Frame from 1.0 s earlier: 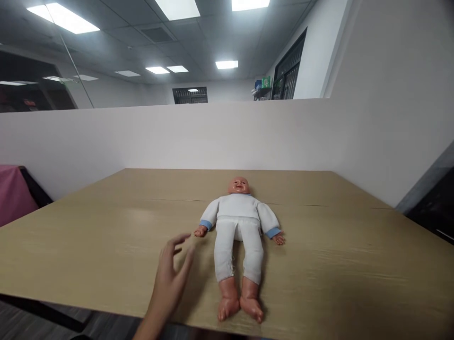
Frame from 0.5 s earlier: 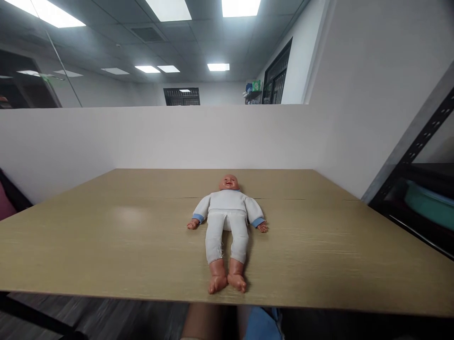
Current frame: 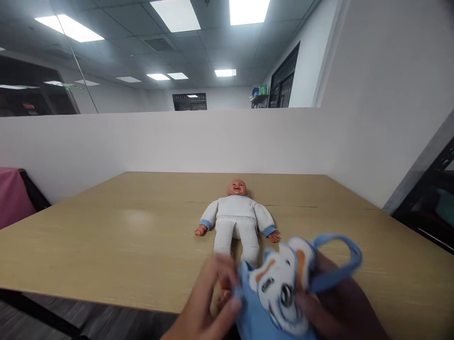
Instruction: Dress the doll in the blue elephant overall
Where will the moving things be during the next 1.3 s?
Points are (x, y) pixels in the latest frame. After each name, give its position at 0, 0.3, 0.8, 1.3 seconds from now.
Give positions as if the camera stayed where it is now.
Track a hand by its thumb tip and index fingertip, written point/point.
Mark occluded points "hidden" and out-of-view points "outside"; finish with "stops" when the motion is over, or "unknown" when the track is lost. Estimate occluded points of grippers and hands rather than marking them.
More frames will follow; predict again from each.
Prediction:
blue elephant overall: (277, 300) (251, 219) (246, 204) (243, 200)
left hand: (242, 317)/(245, 273) (238, 202)/(245, 188) (236, 185)/(234, 176) (240, 180)/(236, 178)

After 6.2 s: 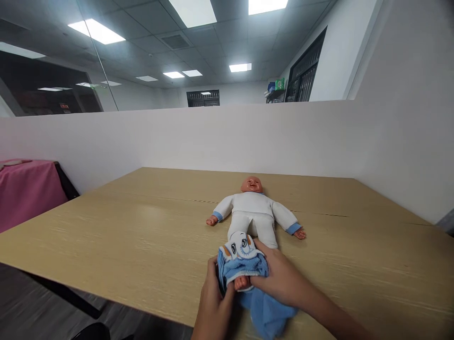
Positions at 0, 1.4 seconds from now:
blue elephant overall: (254, 283) (271, 263)
left hand: (233, 274)/(227, 255) (267, 258)/(267, 245)
right hand: (249, 278)/(241, 250) (289, 261)/(280, 255)

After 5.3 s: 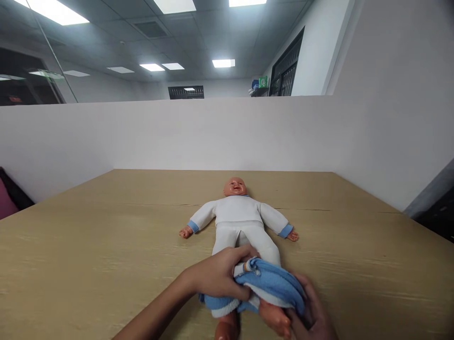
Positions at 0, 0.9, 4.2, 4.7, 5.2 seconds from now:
blue elephant overall: (259, 283) (242, 267) (240, 242) stops
left hand: (250, 301)/(261, 271) (213, 270)/(212, 254) (217, 214)/(219, 218) (215, 214)/(219, 211) (216, 211)/(220, 207)
right hand: (280, 297)/(283, 272) (264, 240)/(261, 243) (263, 217)/(259, 214) unknown

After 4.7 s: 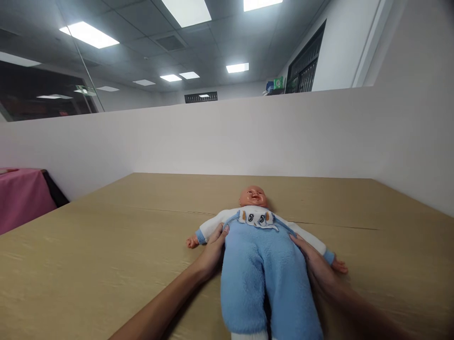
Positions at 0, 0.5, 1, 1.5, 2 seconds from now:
blue elephant overall: (262, 263) (261, 263) (257, 262) (255, 258) (253, 256)
left hand: (230, 227)/(235, 223) (231, 224)/(236, 218) (225, 220)/(228, 226) (221, 225)/(223, 222) (224, 231)/(227, 228)

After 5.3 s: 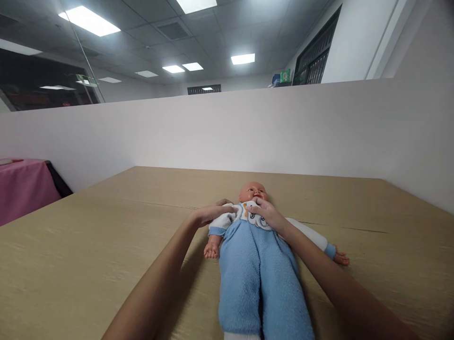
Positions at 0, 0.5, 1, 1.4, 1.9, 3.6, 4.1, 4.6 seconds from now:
left hand: (238, 210)/(236, 209) (230, 217)/(227, 216) (213, 236)/(214, 222) (211, 234)/(212, 218) (288, 228)/(286, 213) (267, 206)/(266, 209) (265, 204)/(263, 205) (270, 212)/(268, 209)

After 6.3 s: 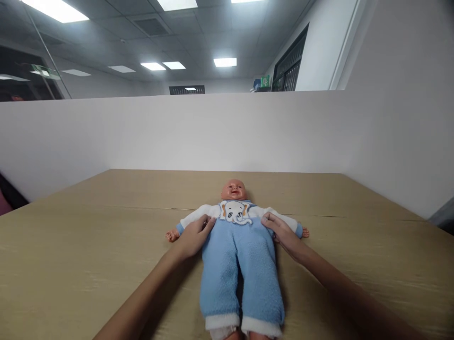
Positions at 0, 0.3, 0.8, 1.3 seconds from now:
left hand: (215, 218)/(212, 229) (214, 217)/(211, 225) (258, 218)/(257, 210) (266, 225)/(273, 211)
right hand: (261, 219)/(265, 227) (273, 234)/(271, 229) (285, 231)/(286, 221) (280, 232)/(288, 212)

